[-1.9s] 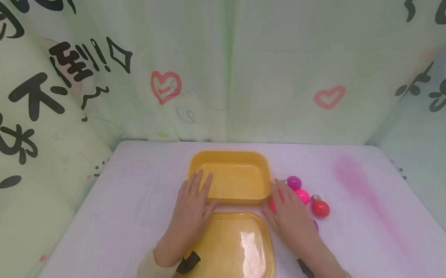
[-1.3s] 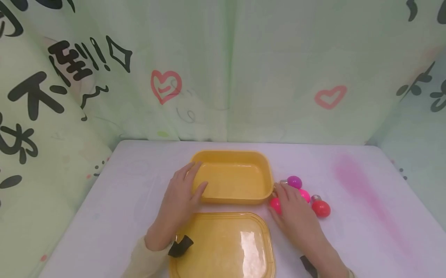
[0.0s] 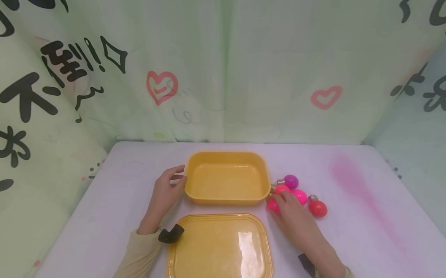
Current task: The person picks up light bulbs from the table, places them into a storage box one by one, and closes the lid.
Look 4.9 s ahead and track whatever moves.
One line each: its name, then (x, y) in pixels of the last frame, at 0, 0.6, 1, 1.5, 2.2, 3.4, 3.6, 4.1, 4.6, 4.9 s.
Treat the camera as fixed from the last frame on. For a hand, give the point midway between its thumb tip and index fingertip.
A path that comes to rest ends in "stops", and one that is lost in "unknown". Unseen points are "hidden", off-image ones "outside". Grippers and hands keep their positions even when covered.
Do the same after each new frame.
pink light bulb: (272, 205) (273, 204) (274, 201) (279, 197) (266, 187) (221, 185) (216, 186) (209, 183) (206, 181) (205, 182)
right hand: (273, 205) (274, 204) (277, 203) (281, 198) (268, 185) (228, 187) (222, 186) (215, 183) (212, 181) (213, 180)

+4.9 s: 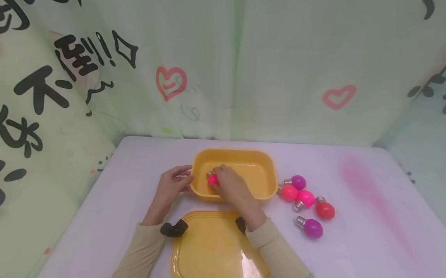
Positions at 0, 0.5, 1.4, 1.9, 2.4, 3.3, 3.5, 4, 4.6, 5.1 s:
pink light bulb: (213, 179) (202, 184) stops
coral pink light bulb: (288, 192) (288, 192) (288, 192) (288, 192) (288, 192) (287, 192) (287, 190) (286, 188) (295, 178) (286, 170)
right hand: (219, 178) (225, 178) (252, 181) (272, 183) (289, 185) (289, 194) (288, 191) (288, 189) (298, 181) (290, 174)

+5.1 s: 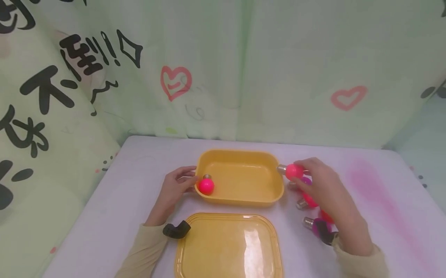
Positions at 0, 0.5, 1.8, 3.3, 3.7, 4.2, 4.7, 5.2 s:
coral pink light bulb: (292, 171) (273, 171) (244, 182) (241, 193) stops
right hand: (296, 175) (277, 173) (249, 182) (267, 180) (277, 183) (290, 187) (298, 193) (303, 198)

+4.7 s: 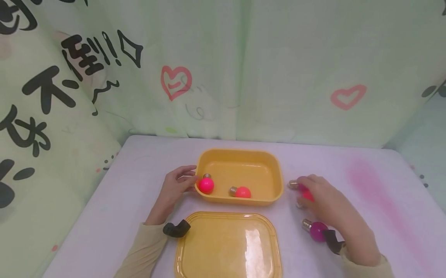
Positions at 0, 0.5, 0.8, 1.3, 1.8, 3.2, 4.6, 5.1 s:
pink light bulb: (307, 198) (308, 197) (308, 198) (307, 199) (308, 196) (290, 182) (257, 180) (254, 181)
right hand: (298, 193) (303, 198) (304, 200) (307, 201) (306, 198) (292, 184) (262, 181) (259, 181)

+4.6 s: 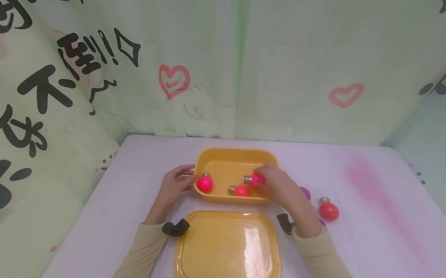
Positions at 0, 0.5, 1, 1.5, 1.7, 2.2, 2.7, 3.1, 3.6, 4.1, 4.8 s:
purple light bulb: (305, 193) (305, 193) (305, 193) (305, 193) (305, 193) (305, 193) (305, 193) (305, 193) (297, 193) (299, 186) (292, 177)
right hand: (261, 179) (258, 180) (258, 181) (265, 180) (270, 180) (283, 179) (292, 182) (298, 187) (299, 193) (298, 189) (291, 181)

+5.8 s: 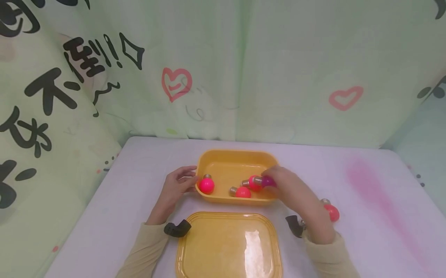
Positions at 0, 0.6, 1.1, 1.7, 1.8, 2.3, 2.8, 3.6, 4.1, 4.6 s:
red light bulb: (332, 212) (332, 212) (332, 212) (332, 212) (332, 212) (332, 212) (332, 212) (332, 212) (329, 208) (327, 204)
right hand: (269, 184) (262, 187) (260, 187) (261, 189) (263, 188) (276, 191) (291, 193) (313, 202) (323, 204) (321, 203)

